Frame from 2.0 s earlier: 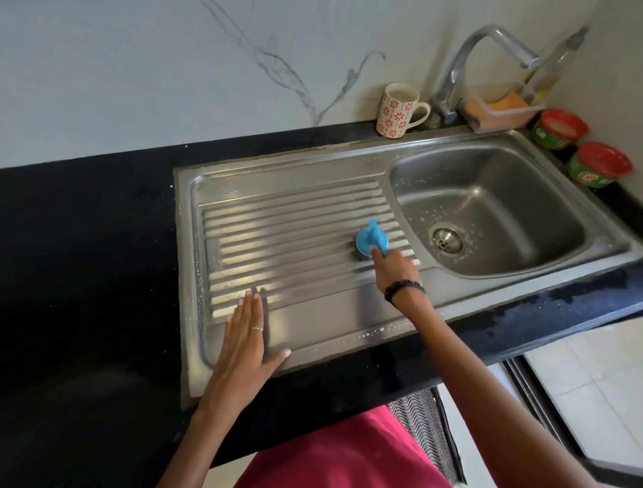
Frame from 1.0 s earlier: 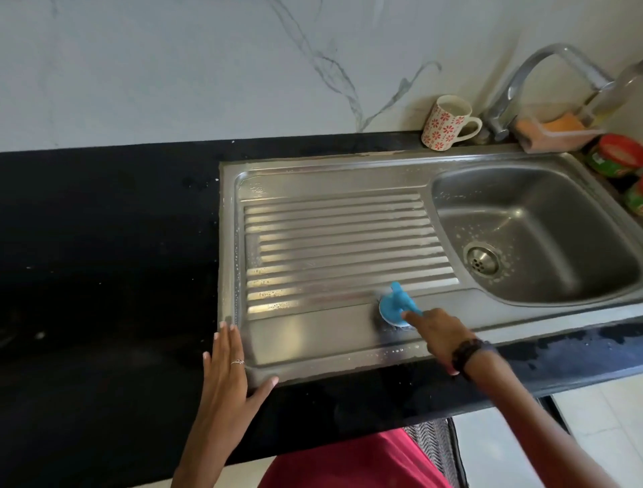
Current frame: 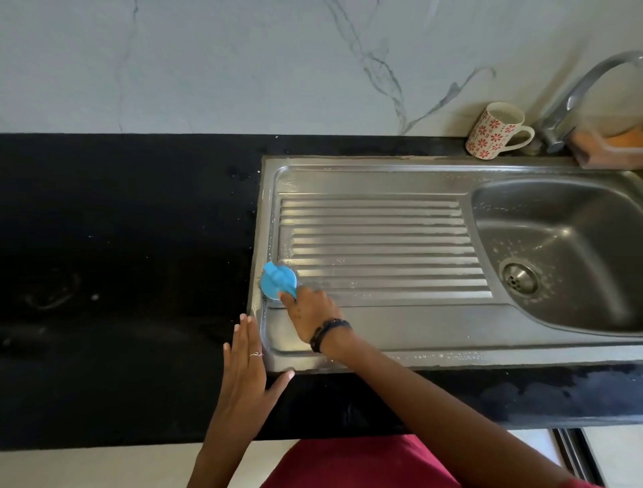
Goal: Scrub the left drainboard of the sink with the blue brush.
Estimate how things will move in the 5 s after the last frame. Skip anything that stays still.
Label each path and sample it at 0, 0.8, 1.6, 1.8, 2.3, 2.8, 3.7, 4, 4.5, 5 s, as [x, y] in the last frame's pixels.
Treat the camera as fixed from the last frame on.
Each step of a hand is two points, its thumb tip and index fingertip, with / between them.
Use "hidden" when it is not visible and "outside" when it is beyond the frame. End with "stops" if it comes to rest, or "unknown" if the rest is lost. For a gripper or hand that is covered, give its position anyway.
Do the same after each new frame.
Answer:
blue dish brush: [281, 284] [375, 300] [442, 319] [513, 304] [543, 313] [515, 239] [513, 227] [514, 225] [570, 312] [624, 333]
left hand: [295, 370]/[250, 315] [314, 351]/[275, 297] [396, 335]/[373, 278] [419, 333]/[403, 288] [472, 351]/[446, 293] [488, 320]/[466, 266] [495, 280]/[470, 234] [489, 305]/[463, 254] [524, 366]/[492, 317] [574, 360]/[546, 307]
right hand: [279, 291]/[292, 305] [374, 307]/[382, 319] [441, 324]/[446, 343] [503, 310]/[505, 331] [535, 323]/[537, 341] [507, 248]/[500, 264] [503, 232]/[497, 248] [502, 229]/[495, 242] [558, 314]/[551, 325] [606, 343]/[590, 344]

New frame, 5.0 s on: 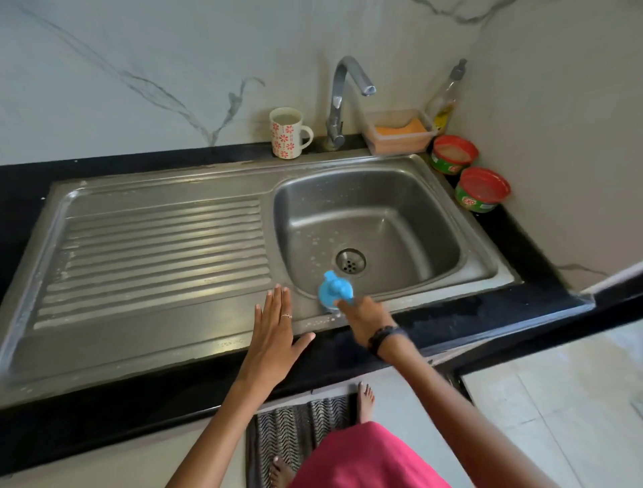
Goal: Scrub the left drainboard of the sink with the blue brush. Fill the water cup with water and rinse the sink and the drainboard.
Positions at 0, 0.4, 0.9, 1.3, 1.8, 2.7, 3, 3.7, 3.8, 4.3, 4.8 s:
blue dish brush: [339, 292] [455, 267] [451, 222] [452, 223] [394, 180] [517, 229] [515, 224] [525, 228] [525, 228] [525, 228] hidden
left hand: [313, 324]/[279, 282] [388, 288]/[360, 247] [420, 268]/[391, 233] [401, 257]/[376, 226] [363, 251]/[342, 221] [461, 258]/[446, 221] [474, 262]/[465, 224] [406, 228]/[397, 196] [393, 225]/[380, 191] [320, 190]/[297, 158] [231, 217]/[206, 189]
right hand: [339, 304]/[344, 307] [457, 270]/[459, 281] [456, 221]/[465, 228] [458, 223]/[468, 228] [399, 179]/[406, 184] [536, 234]/[534, 230] [536, 239]/[536, 222] [424, 221]/[422, 203] [406, 219]/[401, 202] [333, 158]/[328, 153] [288, 121]/[300, 141]

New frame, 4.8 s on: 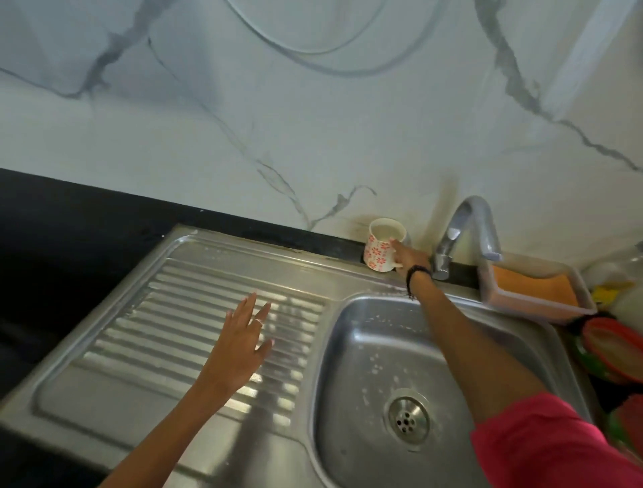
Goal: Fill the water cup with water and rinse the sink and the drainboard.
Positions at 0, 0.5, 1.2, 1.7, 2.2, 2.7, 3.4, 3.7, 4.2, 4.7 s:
white mug with red flowers: [384, 246] [329, 249] [195, 223] [183, 226] [149, 241] [116, 277] [76, 317] [74, 321] [40, 356] [48, 377]
left hand: [273, 330]/[264, 291] [184, 308]/[183, 279] [159, 253]/[168, 236] [165, 247]/[174, 231] [127, 284]/[141, 258] [88, 327]/[106, 299] [43, 365]/[44, 330] [1, 399]/[11, 366] outside [7, 434]/[9, 391]
right hand: [385, 235]/[395, 254] [340, 243]/[343, 248] [195, 209]/[212, 219] [174, 212]/[196, 215] [145, 230]/[160, 230] [105, 266]/[124, 265] [61, 305]/[83, 298] [42, 310]/[80, 300] [7, 347]/[51, 330] [11, 377]/[52, 356]

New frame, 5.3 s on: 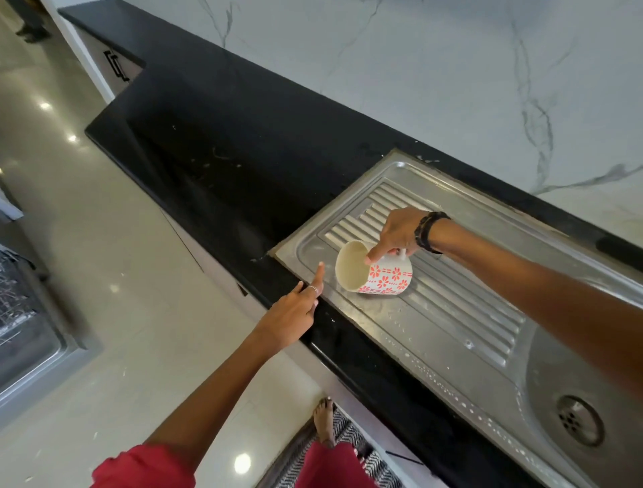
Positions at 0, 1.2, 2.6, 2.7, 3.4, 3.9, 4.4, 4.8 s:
white mug with red flowers: [374, 269] [422, 243] [458, 161] [464, 166] [495, 197] [498, 212] [514, 225] [521, 241]
left hand: [316, 300]/[318, 261] [366, 232]/[364, 213] [432, 175]/[429, 163] [438, 182]/[439, 182] [447, 199]/[453, 185] [422, 186]/[413, 172] [422, 180]/[423, 168] [456, 207]/[460, 195]
right hand: [363, 260]/[385, 254] [411, 218]/[427, 226] [455, 146]/[473, 152] [463, 147]/[477, 160] [499, 176]/[508, 194] [507, 195]/[514, 214] [527, 212]/[533, 226] [536, 226]/[539, 242]

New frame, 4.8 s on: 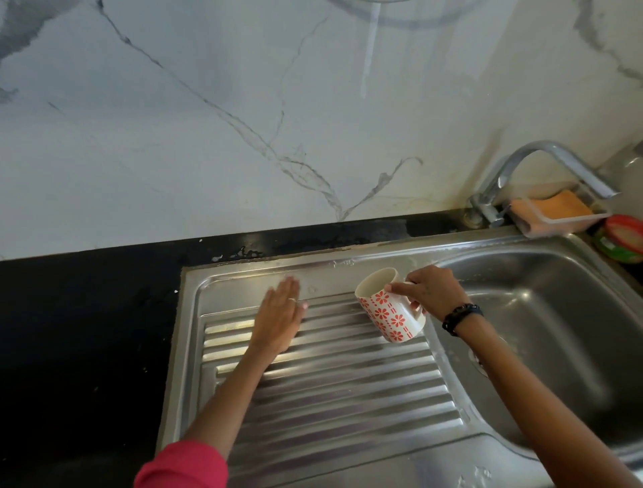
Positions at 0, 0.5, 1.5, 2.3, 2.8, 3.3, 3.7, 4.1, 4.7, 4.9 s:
white mug with red flowers: [390, 307] [413, 292] [438, 268] [399, 325] [371, 400] [480, 459] outside [451, 437] [517, 417] [553, 419]
left hand: [305, 300]/[294, 274] [300, 284]/[273, 276] [342, 303]/[332, 279] [362, 350]/[345, 317] [279, 388]/[251, 365] [386, 463]/[353, 401] [381, 477]/[350, 429] [259, 458]/[227, 423] [339, 435]/[305, 400] [492, 424]/[457, 385]
right hand: [388, 283]/[403, 298] [400, 268]/[425, 280] [433, 253]/[453, 262] [381, 307]/[395, 297] [352, 384]/[356, 356] [476, 423]/[464, 417] outside/[412, 466] [475, 422]/[477, 431] [540, 405]/[539, 423] [581, 406]/[574, 418]

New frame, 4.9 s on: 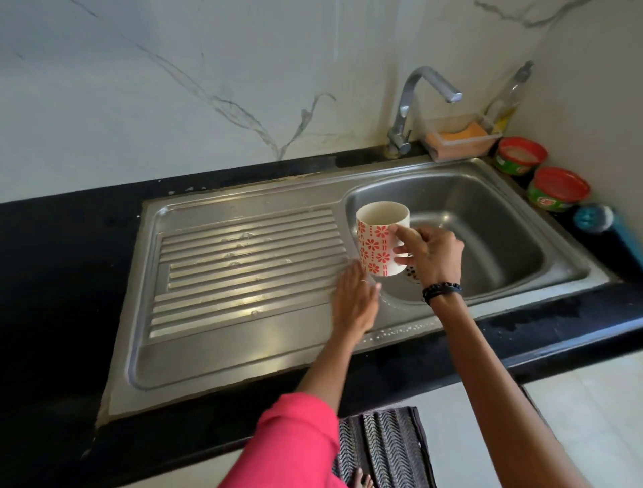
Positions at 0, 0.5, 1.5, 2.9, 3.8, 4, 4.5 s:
white mug with red flowers: [383, 239] [380, 205] [364, 229] [364, 176] [341, 196] [362, 194] [382, 193]
left hand: [373, 278]/[357, 263] [285, 257]/[278, 240] [246, 262]/[242, 253] [295, 202]/[280, 190] [250, 233]/[228, 223] [331, 217]/[317, 209] [220, 249]/[207, 253]
right hand: [396, 224]/[398, 239] [393, 190]/[394, 207] [375, 215]/[377, 232] [375, 168]/[375, 178] [353, 187]/[353, 197] [375, 185]/[375, 195] [391, 184]/[394, 193]

